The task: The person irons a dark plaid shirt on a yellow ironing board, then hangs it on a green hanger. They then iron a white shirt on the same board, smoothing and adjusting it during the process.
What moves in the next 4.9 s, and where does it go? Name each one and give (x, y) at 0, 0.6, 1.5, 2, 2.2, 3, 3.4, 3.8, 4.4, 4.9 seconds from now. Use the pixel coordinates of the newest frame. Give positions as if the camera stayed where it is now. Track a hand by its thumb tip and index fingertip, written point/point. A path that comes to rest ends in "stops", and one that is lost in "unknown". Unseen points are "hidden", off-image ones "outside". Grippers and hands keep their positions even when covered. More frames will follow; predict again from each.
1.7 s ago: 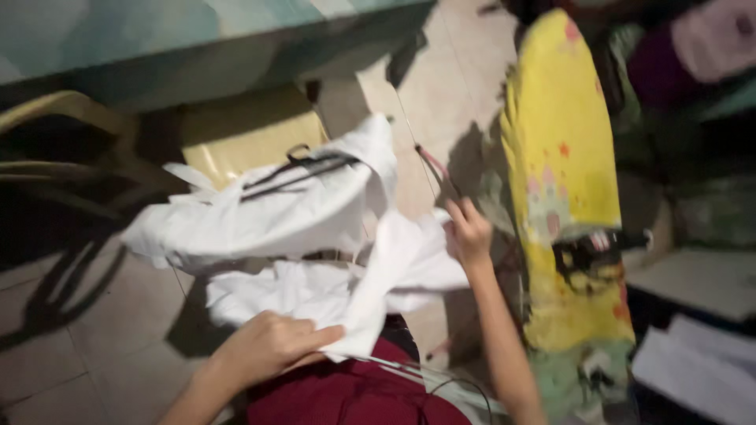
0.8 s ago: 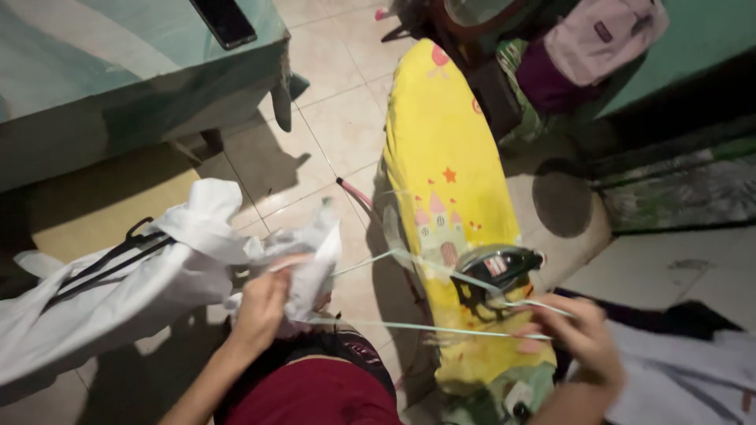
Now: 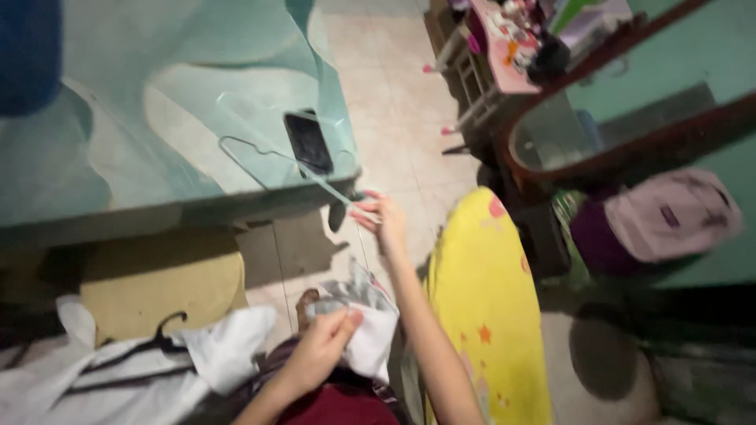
white shirt: (364, 331) (347, 245) (385, 251) (421, 251) (418, 245) (417, 256) (451, 254) (439, 251) (444, 247) (437, 255)
light green hanger: (289, 169) (268, 101) (169, 151) (169, 151) hidden hidden hidden hidden hidden hidden
left hand: (358, 316)/(352, 336) (326, 230)/(333, 247) (367, 231)/(385, 212) (368, 181)/(361, 186) (397, 149)/(386, 153) (420, 177)/(405, 176) (490, 180)/(478, 179) (448, 199)/(445, 191) (451, 192)/(446, 185) (443, 193)/(440, 181)
right hand: (384, 196)/(367, 192) (328, 156)/(346, 141) (417, 258)/(404, 255) (515, 301)/(507, 288) (494, 320)/(483, 327) (452, 344)/(442, 344) (513, 320)/(495, 327) (486, 299)/(512, 303) (467, 294)/(489, 301) (548, 364)/(570, 375)

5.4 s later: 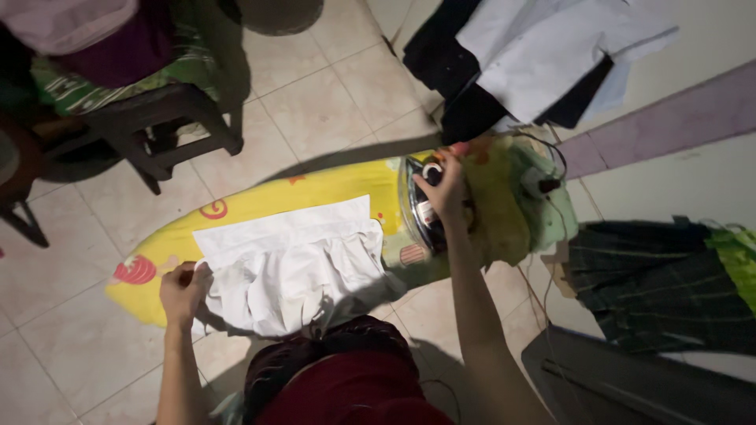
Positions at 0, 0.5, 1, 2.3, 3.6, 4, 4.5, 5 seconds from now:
white shirt: (295, 266) (283, 271) (272, 284) (289, 293) (293, 291) (289, 294) (284, 295) (278, 284)
black and silver iron: (425, 203) (402, 198) (308, 221) (277, 237) (307, 228) (278, 235) (286, 230) (318, 213)
left hand: (204, 268)/(202, 272) (185, 275)/(182, 280) (179, 285)/(180, 289) (198, 288)/(195, 290) (203, 283)/(200, 287) (202, 286)/(197, 290) (195, 286)/(191, 288) (190, 284)/(185, 285)
right hand: (417, 175)/(440, 155) (373, 190)/(400, 171) (267, 252)/(271, 216) (230, 268)/(227, 229) (271, 265)/(260, 232) (237, 270)/(228, 236) (244, 261)/(242, 226) (283, 239)/(280, 206)

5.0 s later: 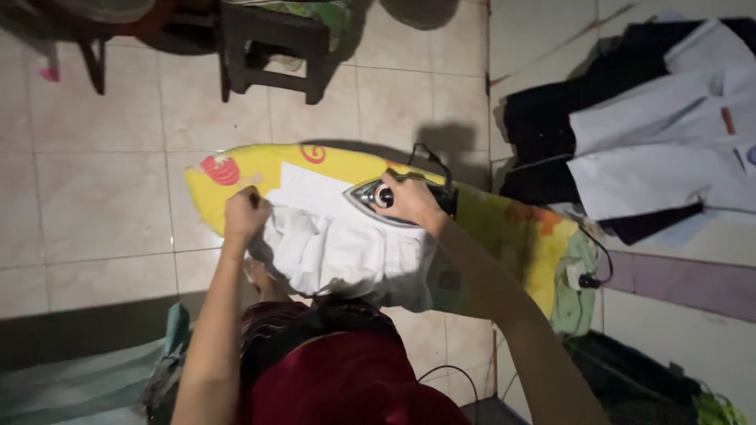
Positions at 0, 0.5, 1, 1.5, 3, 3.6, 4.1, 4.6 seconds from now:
black and silver iron: (399, 198) (426, 206) (456, 198) (452, 196) (419, 207) (405, 201) (377, 198) (357, 187)
right hand: (374, 207)/(384, 177) (397, 222)/(398, 191) (445, 236)/(430, 210) (447, 238)/(430, 210) (395, 226)/(397, 196) (375, 214)/(383, 185) (343, 196)/(359, 171) (320, 180)/(340, 153)

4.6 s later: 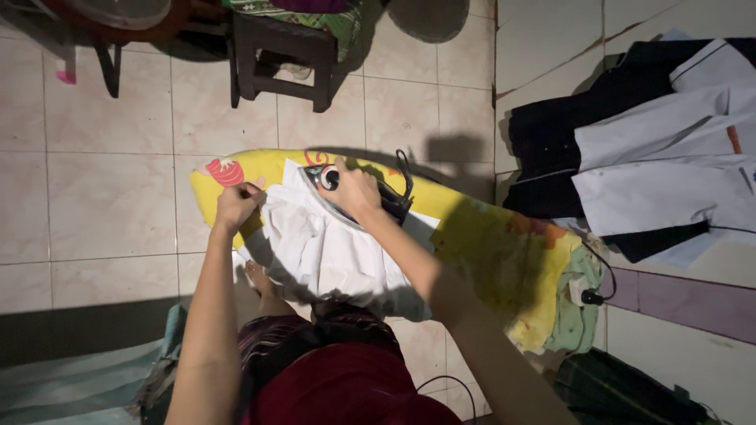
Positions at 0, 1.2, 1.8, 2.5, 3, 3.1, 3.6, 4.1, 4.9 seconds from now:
white shirt: (333, 250) (334, 248) (342, 245) (327, 252) (338, 250) (337, 249) (324, 252) (335, 247) (373, 261)
black and silver iron: (354, 194) (344, 192) (422, 215) (324, 188) (412, 219) (409, 219) (324, 188) (401, 200) (496, 244)
left hand: (261, 197)/(259, 198) (266, 201)/(262, 199) (259, 198)/(256, 197) (255, 199)/(253, 197) (255, 201)/(253, 199) (255, 200)/(253, 198) (252, 203)/(250, 202) (254, 199)/(251, 199) (338, 247)/(334, 250)
right hand: (317, 185)/(338, 160) (308, 199)/(319, 164) (392, 219)/(405, 192) (280, 193)/(293, 156) (381, 226)/(392, 197) (380, 227)/(392, 196) (278, 192)/(294, 159) (365, 202)/(383, 169) (481, 228)/(512, 217)

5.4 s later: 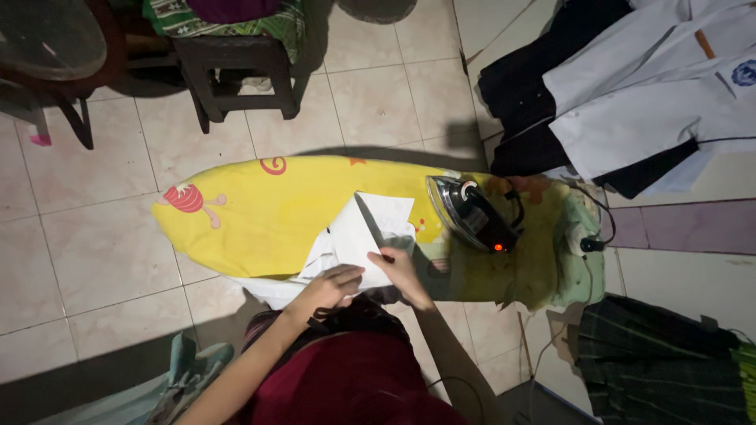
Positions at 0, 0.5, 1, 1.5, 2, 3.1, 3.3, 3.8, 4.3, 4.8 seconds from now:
white shirt: (354, 248) (331, 238) (349, 221) (333, 223) (314, 239) (309, 238) (311, 238) stops
left hand: (347, 295)/(355, 284) (263, 212)/(257, 204) (396, 148)/(402, 134) (298, 268)/(282, 260) (248, 227)/(253, 230) (309, 259)/(292, 234) (323, 266)/(301, 237) (301, 259)/(295, 244) (294, 254)/(296, 250) (293, 250)/(302, 246)
right hand: (368, 254)/(371, 253) (373, 265)/(379, 265) (325, 277)/(328, 258) (358, 213)/(356, 212) (328, 243)/(351, 219) (321, 241)/(325, 217) (320, 246)/(324, 227) (311, 251)/(323, 232) (305, 259)/(318, 241) (309, 258)/(318, 247)

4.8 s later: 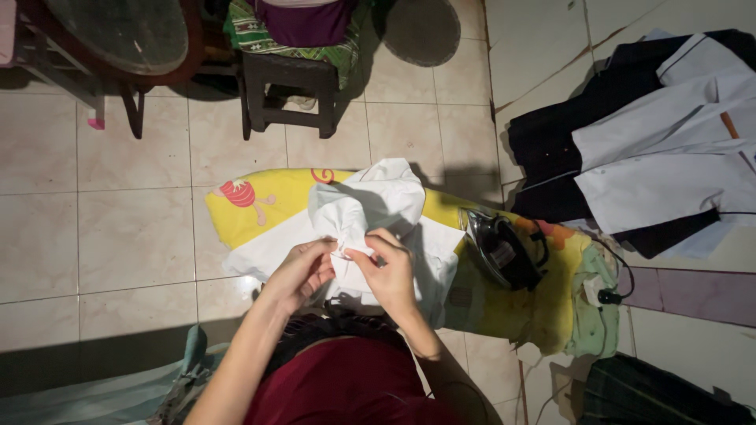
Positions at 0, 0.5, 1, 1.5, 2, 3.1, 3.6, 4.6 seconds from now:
left hand: (330, 245)/(339, 244) (338, 252)/(340, 248) (340, 242)/(334, 234) (306, 235)/(308, 229) (313, 227)/(300, 206) (388, 269)/(374, 266) (388, 206)/(389, 214) (367, 251)/(370, 251)
right hand: (349, 252)/(359, 243) (350, 253)/(352, 244) (352, 238)/(347, 236) (372, 236)/(365, 235) (389, 223)/(379, 215) (401, 229)/(398, 228) (379, 296)/(403, 274) (412, 238)/(434, 234)

